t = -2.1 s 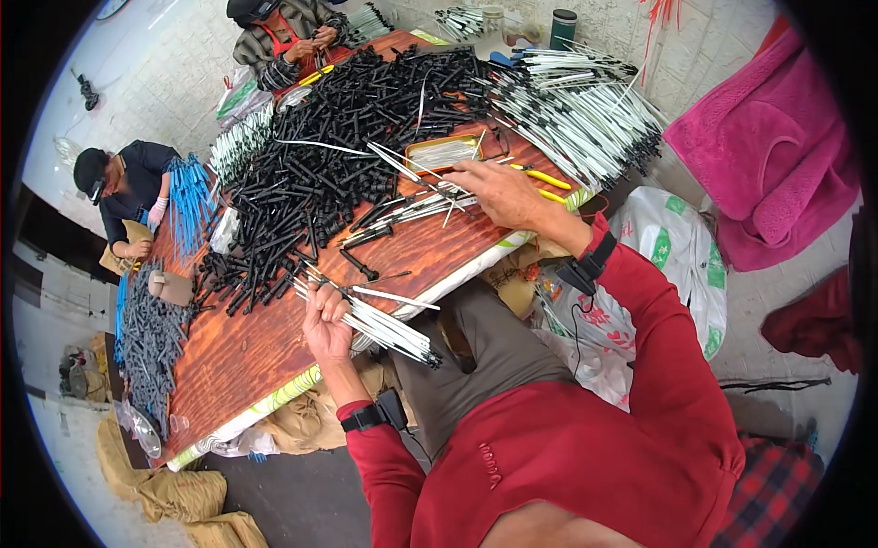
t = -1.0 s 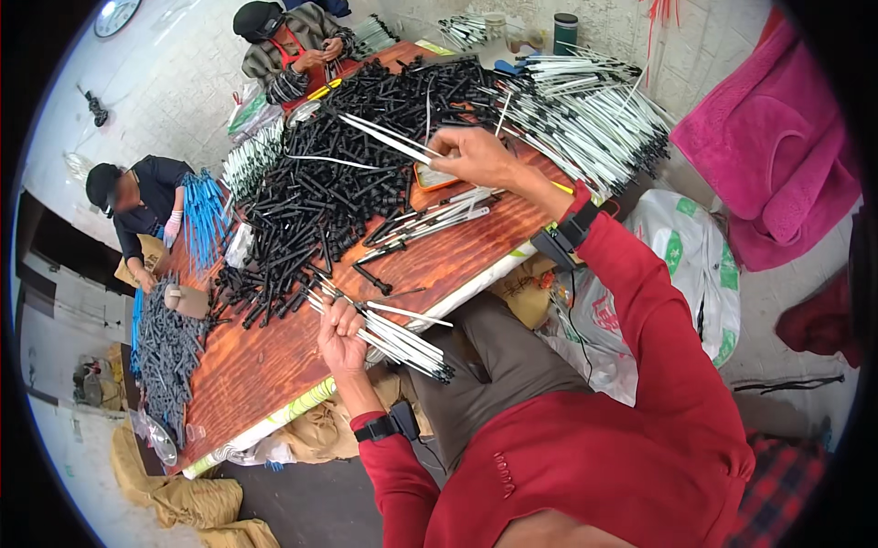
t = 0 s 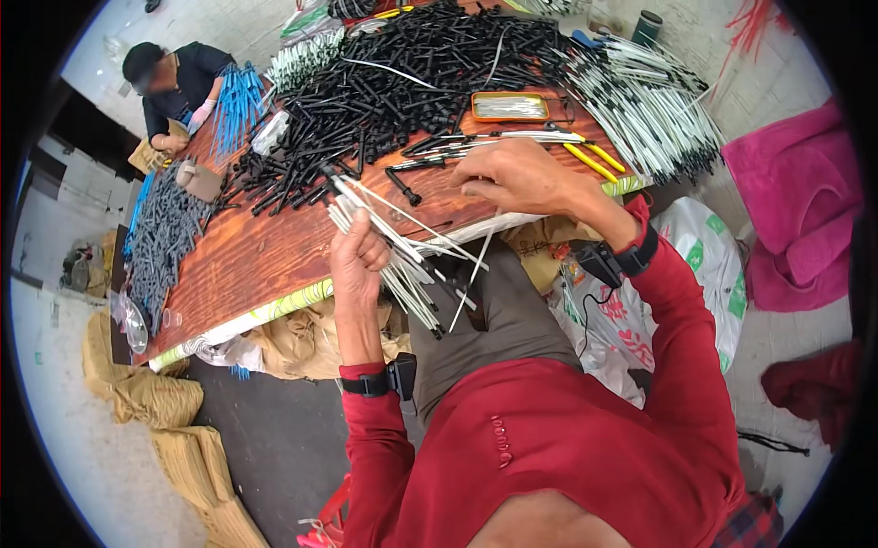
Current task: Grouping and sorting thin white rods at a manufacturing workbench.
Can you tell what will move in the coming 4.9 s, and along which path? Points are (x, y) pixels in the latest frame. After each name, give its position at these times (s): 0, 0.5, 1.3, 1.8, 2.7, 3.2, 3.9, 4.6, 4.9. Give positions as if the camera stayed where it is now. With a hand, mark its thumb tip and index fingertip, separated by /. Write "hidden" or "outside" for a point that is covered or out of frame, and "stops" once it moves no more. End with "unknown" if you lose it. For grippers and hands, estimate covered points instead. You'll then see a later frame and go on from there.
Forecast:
large bundle of white rods with black tips: (391, 263) (409, 273) (374, 260) (370, 250) (356, 250) (364, 235) (441, 251) (426, 249) (428, 254)
few white rods with black fittings: (412, 226) (439, 264) (393, 214) (380, 225) (401, 203) (405, 212) hidden hidden hidden
small bunch of white rods with black joints: (473, 142) (473, 142) (473, 142) (473, 142) (473, 142) (473, 142) (473, 142) (498, 137) (489, 140)
left hand: (358, 213)/(358, 225) (428, 242)/(426, 245) (312, 215)/(327, 204) (308, 217)/(320, 204) (297, 217)/(312, 198) (317, 204)/(320, 185) (378, 192)/(399, 190) (371, 193)/(391, 189) (368, 196)/(389, 193)
right hand: (463, 194)/(456, 184) (442, 188)/(446, 183) (488, 212)/(475, 204) (471, 282)/(466, 290) (492, 226)/(494, 230) (485, 250)/(486, 256) (565, 124)/(568, 124) (569, 127)/(575, 125) (560, 116)/(564, 113)

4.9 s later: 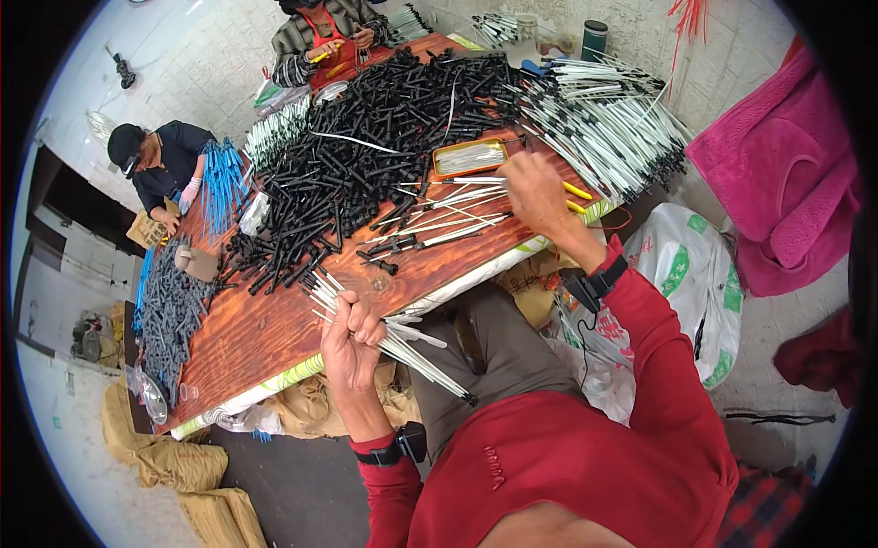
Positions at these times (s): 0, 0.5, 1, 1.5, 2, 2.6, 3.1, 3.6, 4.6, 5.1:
large bundle of white rods with black tips: (392, 342) (381, 347) (381, 344) (381, 338) (373, 330) (366, 327) (370, 336) (364, 343) (397, 357) (411, 382)
small bunch of white rods with black joints: (450, 205) (433, 207) (425, 171) (451, 188) (460, 178) (426, 243) (401, 279) (407, 279) (435, 250) (421, 293)
left hand: (334, 299)/(350, 294) (328, 312)/(340, 305) (327, 310)/(339, 301) (321, 300)/(336, 295) (319, 298)/(331, 289) (314, 297)/(327, 286) (320, 307)/(327, 292) (329, 311)/(330, 293) (345, 330)/(354, 293) (366, 364)/(362, 323)
right hand: (508, 174)/(511, 170) (470, 209)/(474, 205) (482, 188)/(480, 186) (503, 186)/(502, 179) (534, 175)/(534, 180) (480, 242)/(489, 259) (442, 300)/(444, 315) (448, 305)/(452, 312) (481, 300)/(480, 321) (444, 379)/(443, 371)

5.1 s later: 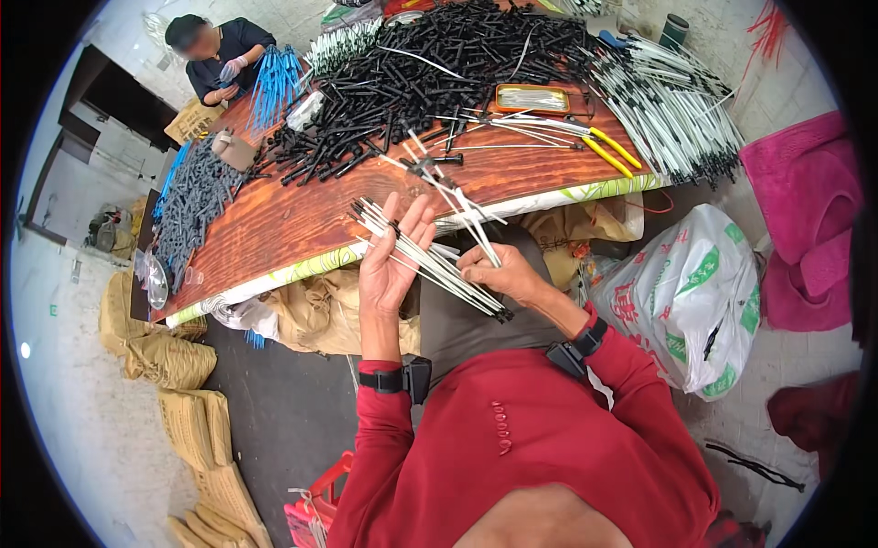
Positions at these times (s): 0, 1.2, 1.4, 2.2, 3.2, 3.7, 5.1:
large bundle of white rods with black tips: (429, 263) (418, 288) (408, 287) (383, 303) (329, 339) (344, 385) (313, 325)
small bunch of white rods with black joints: (456, 200) (449, 201) (454, 200) (448, 203) (354, 281) (366, 354) (387, 288)
left hand: (390, 228)/(396, 193) (401, 262)/(405, 227) (401, 259)/(405, 230) (371, 283)/(375, 280) (330, 328)/(338, 318) (346, 372)/(355, 368) (328, 317)/(328, 310)
right hand: (463, 271)/(463, 266) (465, 277)/(467, 273) (471, 271)/(474, 268) (466, 268)/(470, 267) (396, 322)/(397, 320) (398, 341)/(392, 334) (416, 309)/(413, 303)

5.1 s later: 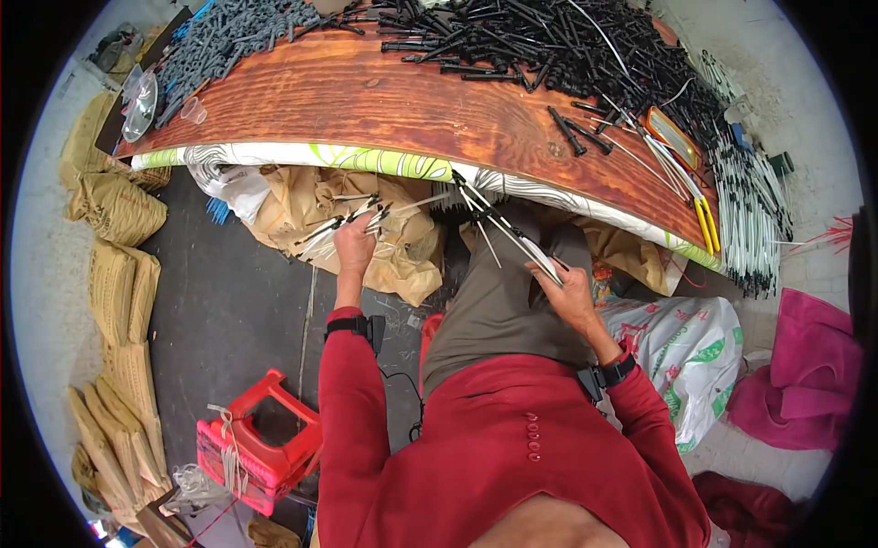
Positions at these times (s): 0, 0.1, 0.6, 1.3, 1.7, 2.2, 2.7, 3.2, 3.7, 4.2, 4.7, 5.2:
large bundle of white rods with black tips: (343, 225) (349, 213) (390, 240) (608, 196) (626, 173) (621, 172) (641, 170) (689, 177) (693, 186) (665, 188) (656, 196) (664, 188)
small bunch of white rods with black joints: (508, 229) (513, 224) (528, 213) (635, 175) (672, 168) (669, 166) (672, 168) (702, 181) hidden hidden hidden hidden
few white rods with black fittings: (661, 160) (661, 160) (661, 160) (661, 160) (661, 160) (661, 160) (661, 160) (661, 160) (661, 160) (671, 126) (687, 138) (621, 168)
left hand: (367, 223)/(372, 214) (372, 209)/(375, 200) (385, 199)/(388, 191) (599, 126)/(606, 129) (625, 109)/(625, 109) (621, 109)/(621, 108) (640, 108)/(638, 105) (689, 133)/(690, 136) (688, 132)/(692, 138) (659, 126)/(663, 130) (651, 135)/(656, 137) (656, 123)/(661, 129)
right hand: (537, 271)/(533, 261) (539, 266)/(535, 255) (560, 263)/(553, 255) (671, 248)/(661, 251) (686, 222)/(681, 225) (683, 224)/(680, 230) (676, 227)/(674, 226) (698, 227)/(705, 210) (723, 180)/(725, 184) (725, 170)/(729, 172) (748, 184)/(751, 185) (719, 212)/(717, 213)

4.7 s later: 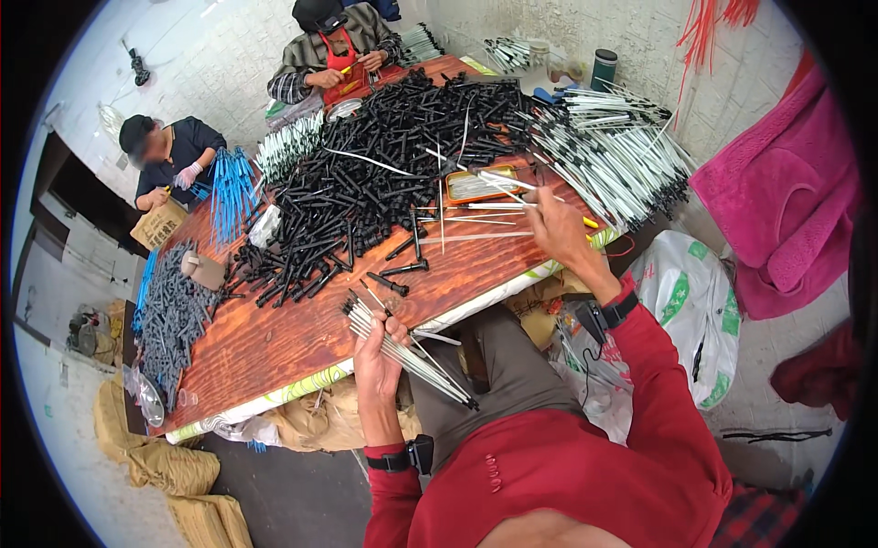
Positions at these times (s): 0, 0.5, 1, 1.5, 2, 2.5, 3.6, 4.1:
large bundle of white rods with black tips: (409, 356) (408, 348) (395, 360) (406, 337) (412, 333) (404, 363) (413, 345) (409, 353)
few white rods with black fittings: (491, 188) (447, 283) (437, 300) (428, 312) (443, 322) hidden hidden hidden
few white rods with black fittings: (480, 208) (480, 208) (480, 208) (480, 208) (480, 208) (479, 204) (492, 220) (431, 286)
left hand: (373, 320)/(379, 316) (366, 313)/(378, 307) (371, 328)/(373, 315) (390, 315)/(380, 297) (385, 303)/(377, 289) (372, 322)/(375, 309) (381, 302)/(388, 297) (370, 317)/(377, 306)
right hand: (532, 208)/(538, 202) (495, 294)/(498, 291) (479, 323)/(479, 318) (462, 347)/(456, 353) (471, 356)/(474, 354) (523, 204)/(526, 200) (546, 240)/(551, 243) (486, 310)/(488, 310)

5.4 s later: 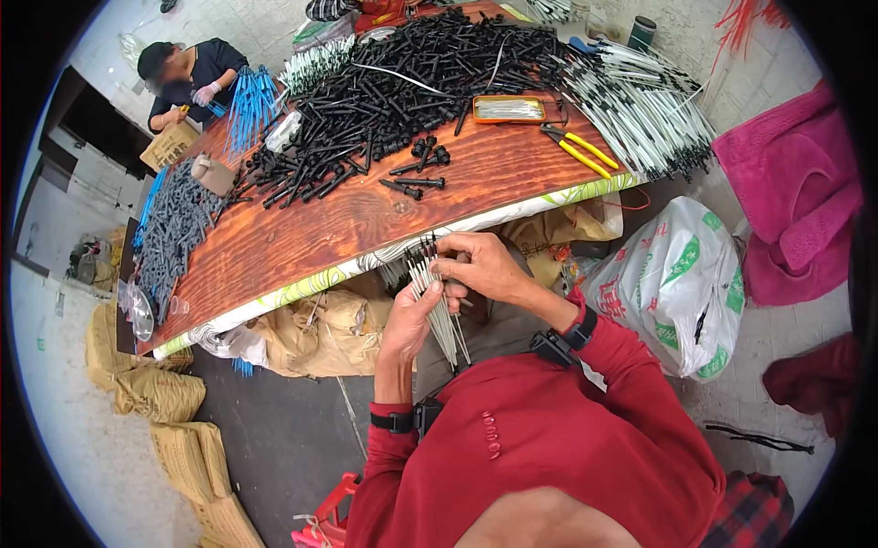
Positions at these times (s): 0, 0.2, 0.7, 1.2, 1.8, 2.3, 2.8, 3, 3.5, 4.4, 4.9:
large bundle of white rods with black tips: (439, 304) (440, 303) (436, 296) (426, 301) (420, 305) (422, 298) (419, 278) (410, 254) (433, 241) (439, 241) (409, 270)
black plastic tube with flanged end: (401, 189) (401, 189) (401, 189) (401, 189) (401, 189) (401, 189) (397, 183) (390, 158) stops
black plastic tube with flanged end: (421, 181) (421, 181) (421, 181) (421, 181) (421, 181) (421, 181) (414, 176) hidden hidden (413, 154) (413, 154)
small black plastic piece: (438, 153) (438, 153) (438, 153) (438, 153) (438, 153) (438, 153) (438, 153) (438, 153) (438, 153) (490, 143) (471, 83)
left hand: (437, 282)/(451, 276) (436, 278)/(453, 275) (428, 266)/(449, 266) (417, 268)/(437, 265) (415, 274)/(436, 274) (430, 276)/(445, 276) (414, 259)/(429, 259) (396, 235)/(413, 234) (424, 222)/(433, 221) (430, 221)/(441, 221) (402, 252)/(416, 252)
right hand: (438, 268)/(437, 261) (435, 264)/(437, 264) (432, 255)/(435, 254) (423, 257)/(423, 253) (419, 260)/(404, 243) (418, 255)/(402, 244) (418, 178)/(404, 176) (415, 153)/(400, 151) (453, 145)/(439, 138) (511, 137)/(510, 126) (462, 85)/(462, 72)

